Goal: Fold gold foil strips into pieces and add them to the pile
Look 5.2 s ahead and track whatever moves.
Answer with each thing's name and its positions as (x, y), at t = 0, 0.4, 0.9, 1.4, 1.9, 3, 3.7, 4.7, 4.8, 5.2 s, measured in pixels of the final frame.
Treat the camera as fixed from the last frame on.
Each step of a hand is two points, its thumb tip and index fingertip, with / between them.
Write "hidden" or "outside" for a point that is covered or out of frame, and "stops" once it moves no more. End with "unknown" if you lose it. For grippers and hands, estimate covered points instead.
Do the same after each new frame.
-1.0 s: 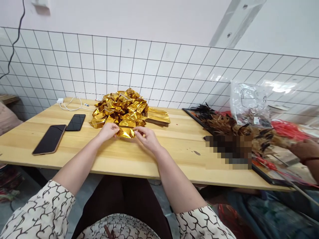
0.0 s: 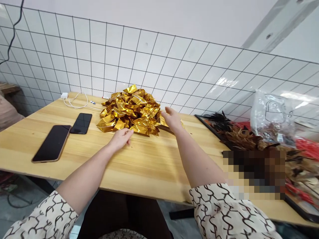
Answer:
gold foil sheet with brown paper back: hidden hidden hidden (171, 123) (172, 128) (138, 147) (138, 152) (135, 151) (132, 150) (131, 155)
left hand: (133, 130)/(132, 137) (134, 135)/(134, 140) (138, 141)/(135, 144) (137, 141)/(135, 144) (139, 140)/(134, 141) (131, 140)/(129, 137) (127, 146)/(129, 147) (125, 143)/(128, 143) (125, 141)/(127, 142) (133, 153)/(137, 147)
right hand: (159, 111)/(161, 106) (164, 127)/(163, 121) (163, 127)/(161, 128) (165, 127)/(164, 128) (175, 128)/(173, 124) (152, 147)/(149, 145) (154, 157)/(142, 150) (151, 158)/(139, 158) (150, 161)/(137, 160) (147, 158)/(133, 149)

